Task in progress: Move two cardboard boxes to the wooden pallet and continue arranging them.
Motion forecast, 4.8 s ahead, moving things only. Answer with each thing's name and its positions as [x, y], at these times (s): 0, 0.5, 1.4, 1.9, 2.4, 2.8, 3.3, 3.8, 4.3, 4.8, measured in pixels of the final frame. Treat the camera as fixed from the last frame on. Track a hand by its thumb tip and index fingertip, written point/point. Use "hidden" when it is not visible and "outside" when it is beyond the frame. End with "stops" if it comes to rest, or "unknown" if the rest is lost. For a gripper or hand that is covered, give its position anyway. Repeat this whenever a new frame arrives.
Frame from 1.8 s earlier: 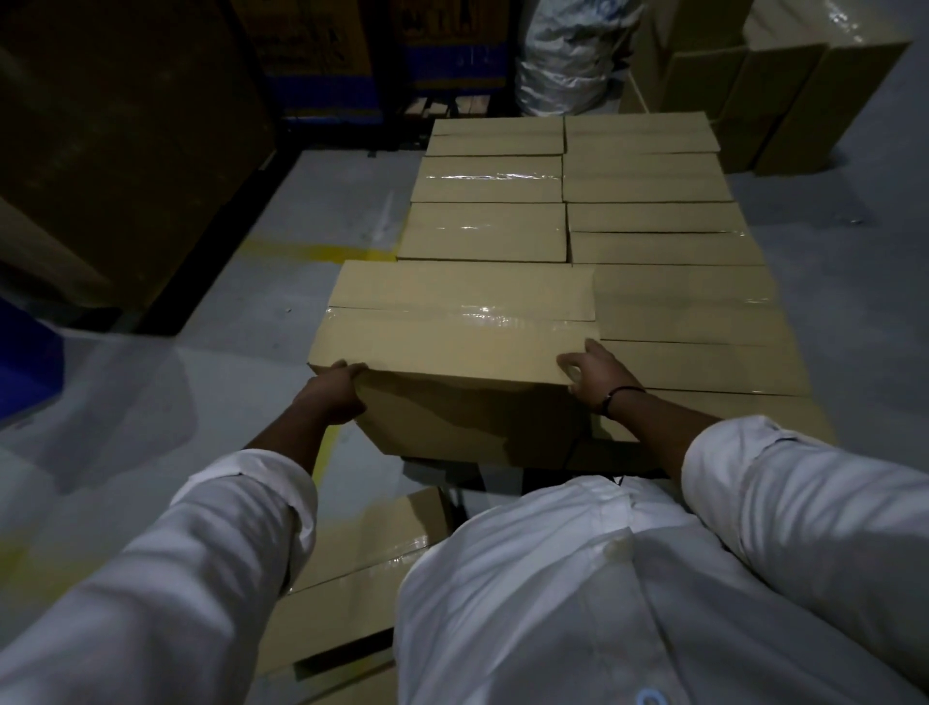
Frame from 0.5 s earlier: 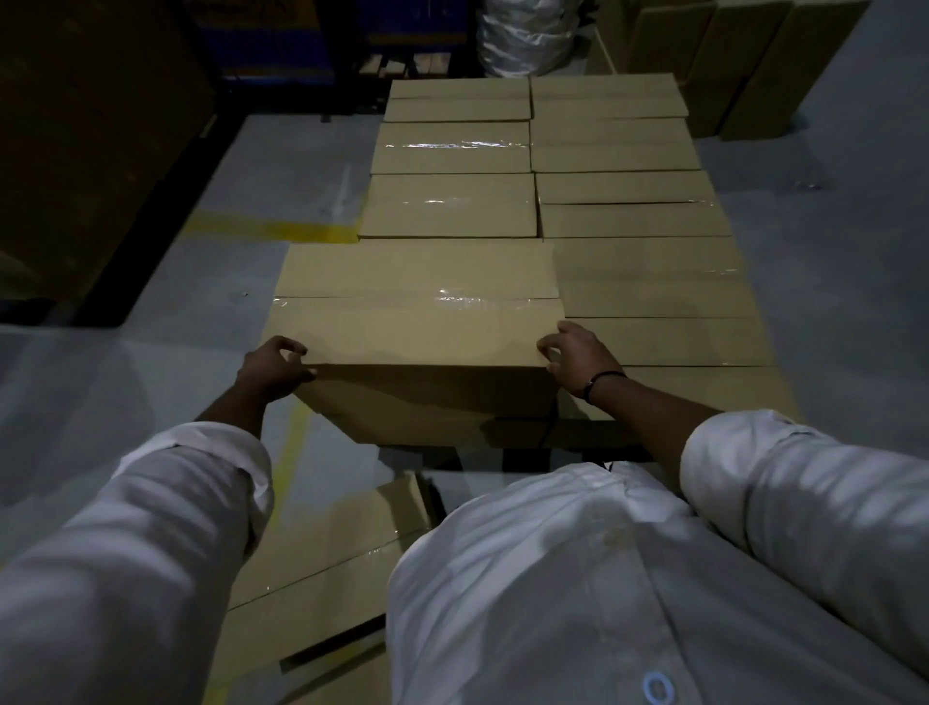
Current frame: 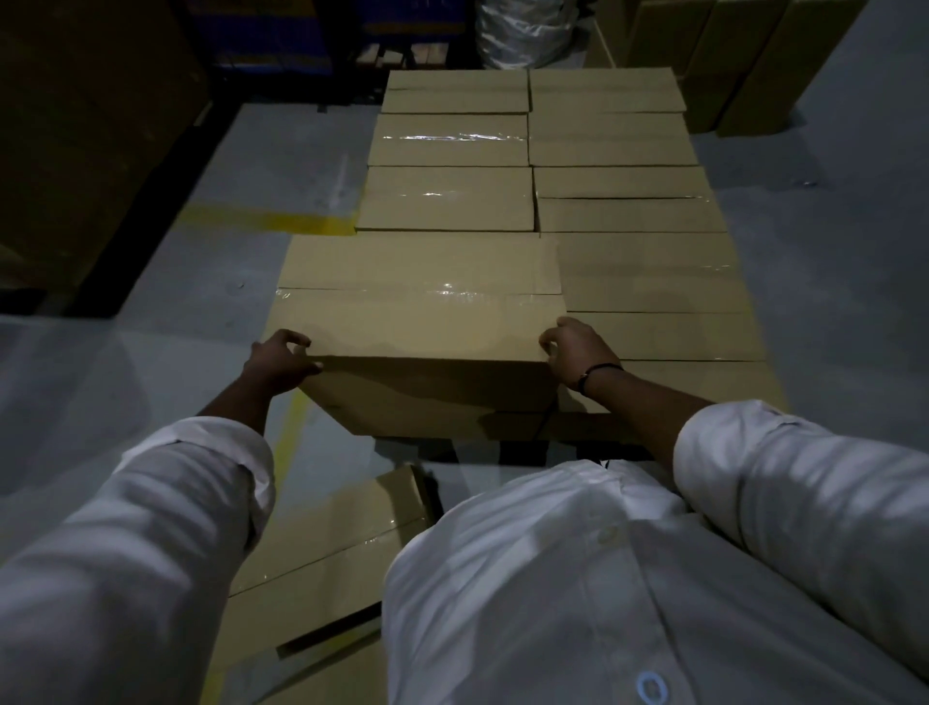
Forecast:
taped brown cardboard box: [421, 315] [446, 321] stops
taped brown cardboard box: [337, 679] [337, 679] [337, 679] [337, 679] [337, 679] [337, 679] [337, 679] [402, 685] [432, 689] outside
left hand: [323, 367]/[303, 349] [378, 423]/[355, 397] [498, 636]/[453, 623] outside outside outside outside outside outside outside
right hand: [559, 356]/[547, 353] [504, 339]/[496, 321] [561, 447]/[545, 431] [561, 644]/[513, 626] outside outside [402, 704]/[358, 696] [385, 698]/[337, 703] outside outside

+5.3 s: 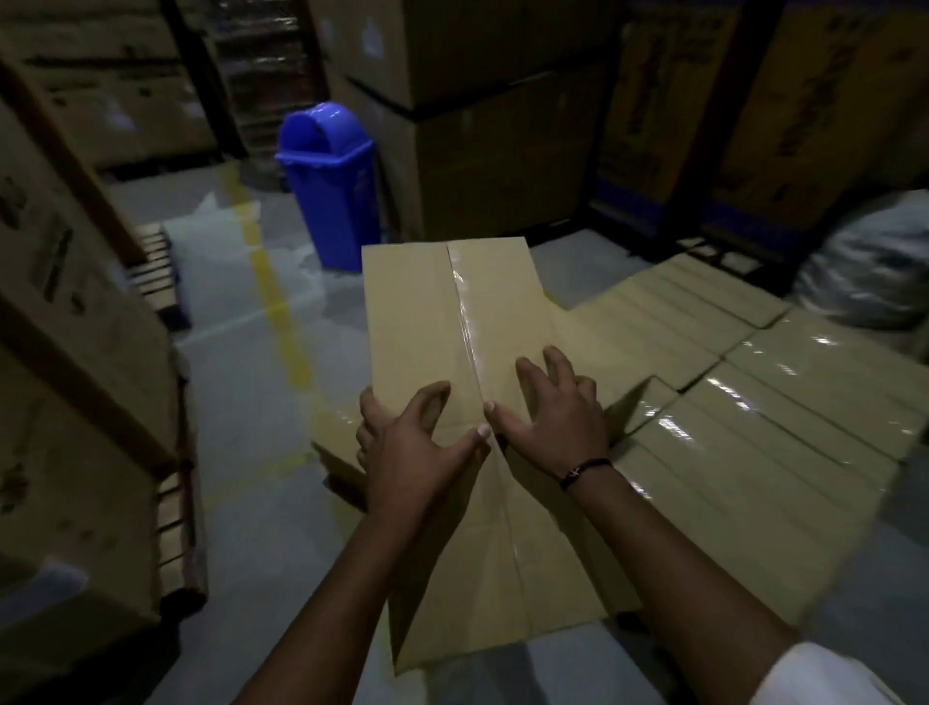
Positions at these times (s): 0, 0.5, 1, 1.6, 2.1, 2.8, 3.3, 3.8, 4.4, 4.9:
taped brown cardboard box: [486, 436] outside outside [875, 435] [835, 417] [723, 370] [707, 374] [662, 346] [635, 321] [632, 319]
left hand: [503, 430]/[461, 389] outside outside [928, 423]/[858, 380] [886, 393]/[830, 380] [785, 409]/[739, 392] [722, 380]/[689, 361] [693, 395]/[663, 356] [672, 375]/[664, 368] [670, 374]/[663, 369]
right hand: [507, 409]/[535, 362] outside outside [912, 395]/[906, 374] [873, 386]/[854, 368] [811, 413]/[772, 384] [809, 422]/[777, 397] [742, 387]/[711, 365] [697, 356]/[673, 343] [702, 325]/[692, 313]

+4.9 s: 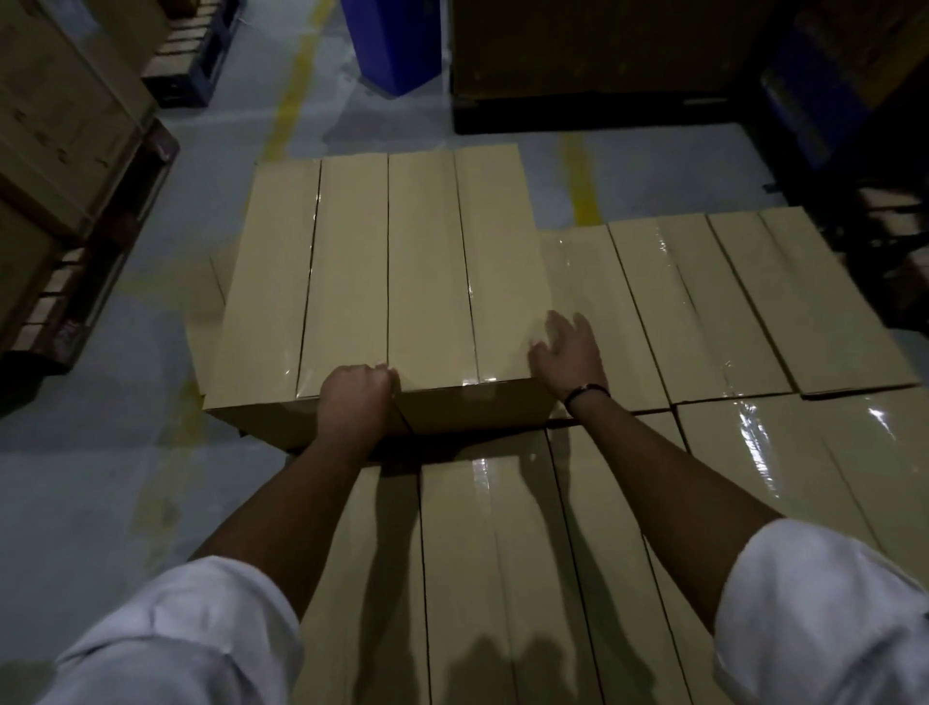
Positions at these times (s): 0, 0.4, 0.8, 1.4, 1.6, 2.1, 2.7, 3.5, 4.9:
left hand: [384, 396]/[388, 382] [389, 398]/[390, 383] [388, 400]/[387, 388] [504, 672]/[495, 620] outside outside unknown
right hand: [534, 341]/[552, 313] [536, 360]/[542, 318] [545, 413]/[546, 374] [612, 690]/[673, 586] outside/[820, 695] unknown

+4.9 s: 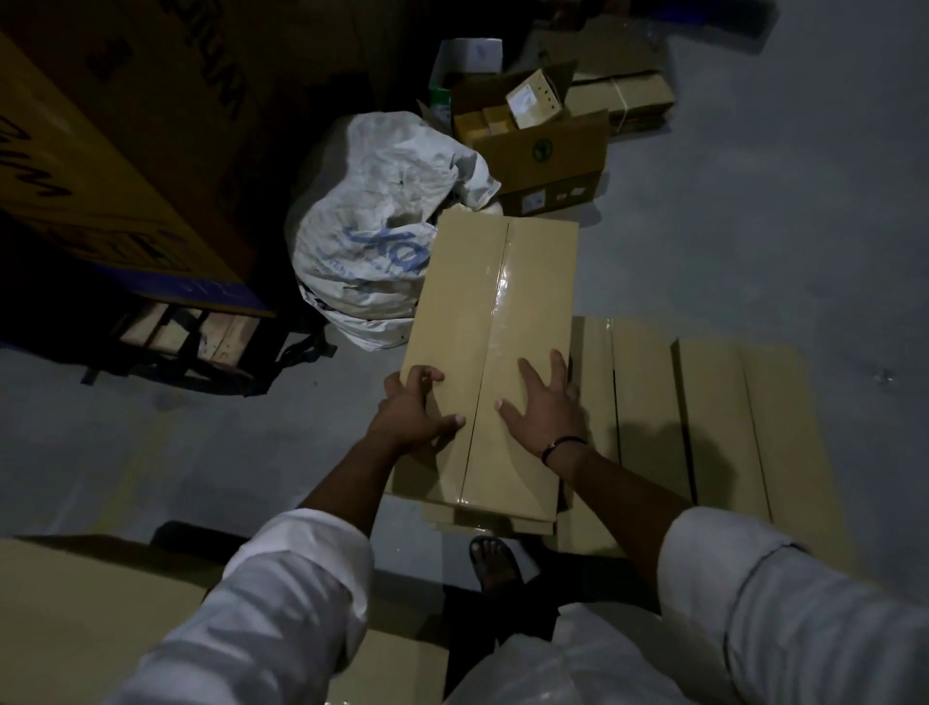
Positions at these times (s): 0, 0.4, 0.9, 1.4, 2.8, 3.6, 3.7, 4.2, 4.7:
taped brown cardboard box: [489, 363] [452, 390] [286, 619] outside outside outside outside outside outside
left hand: [463, 423]/[438, 380] [441, 457]/[400, 417] outside outside outside outside outside outside outside
right hand: [500, 403]/[523, 363] [458, 418]/[479, 377] [303, 696]/[301, 606] outside outside outside outside outside outside

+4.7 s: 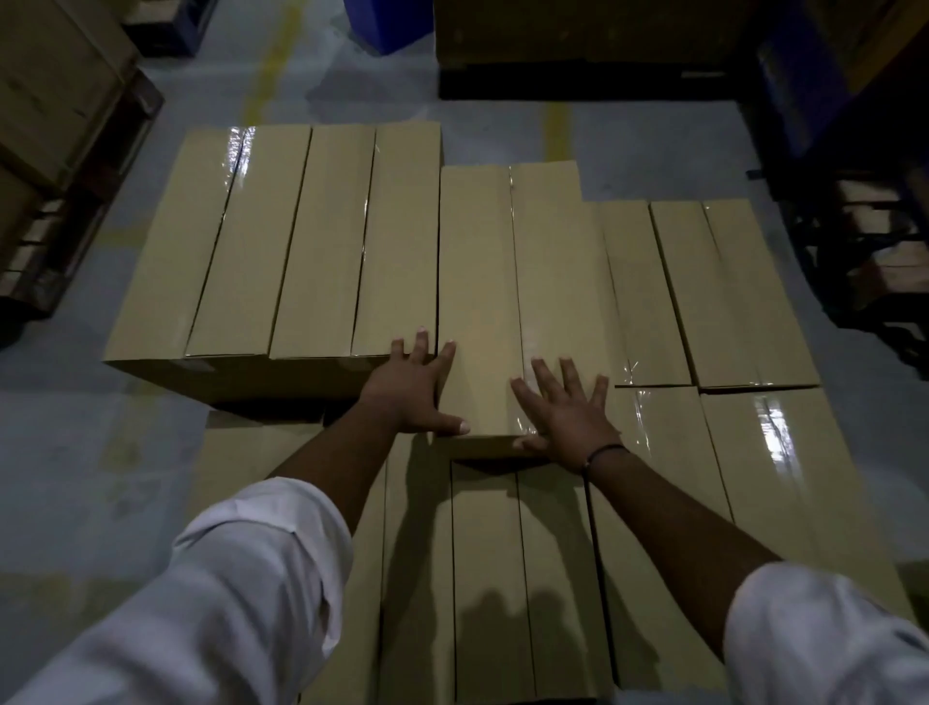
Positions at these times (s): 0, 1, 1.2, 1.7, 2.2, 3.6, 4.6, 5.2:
taped brown cardboard box: [520, 302] [518, 248] [515, 249] [518, 252] [515, 249] [503, 243] stops
left hand: [467, 428]/[451, 337] [443, 345]/[435, 324] [441, 344]/[436, 322] [442, 341]/[437, 328] [440, 343]/[441, 335] outside outside outside
right hand: [516, 439]/[516, 372] [516, 359]/[512, 298] [515, 360]/[512, 300] [528, 330]/[577, 293] [532, 363]/[571, 294] outside/[340, 601] outside outside

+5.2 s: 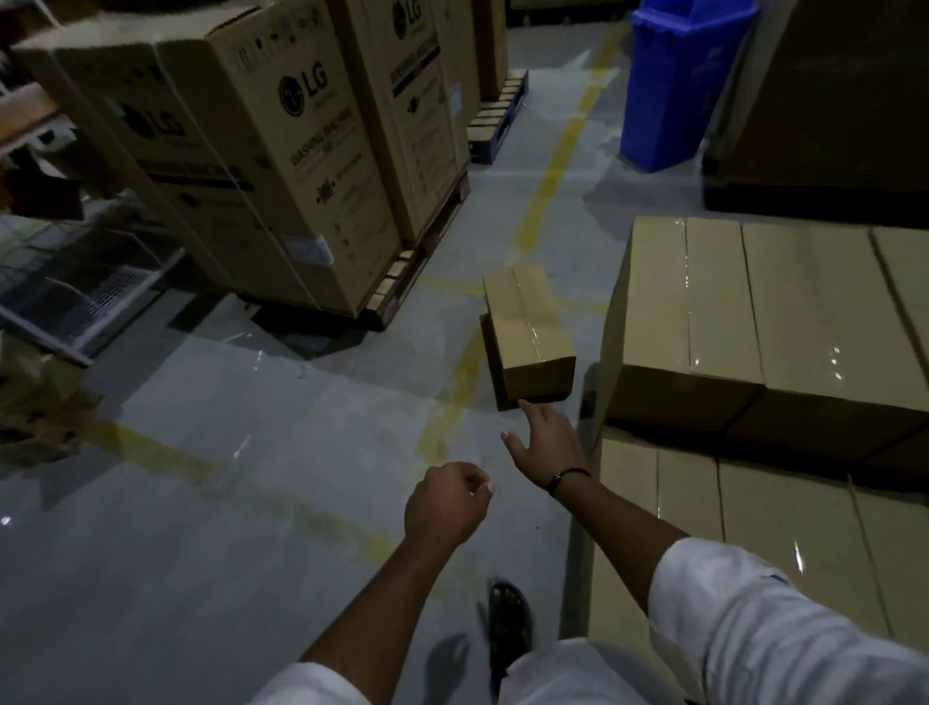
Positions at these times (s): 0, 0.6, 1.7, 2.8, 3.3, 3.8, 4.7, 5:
taped brown cardboard box: [528, 329] [528, 329] [528, 329] [522, 311] [519, 229] [503, 235] [536, 545] outside
left hand: [491, 481]/[486, 482] [470, 382]/[469, 386] [487, 267]/[487, 270] [521, 297]/[510, 286] [519, 190]/[507, 183] [493, 168]/[499, 166] [520, 499]/[587, 457] outside
right hand: [505, 432]/[523, 402] [500, 357]/[521, 339] [526, 261]/[540, 257] [524, 292]/[543, 277] [523, 201]/[549, 190] [507, 184]/[552, 175] [541, 508]/[657, 574] outside

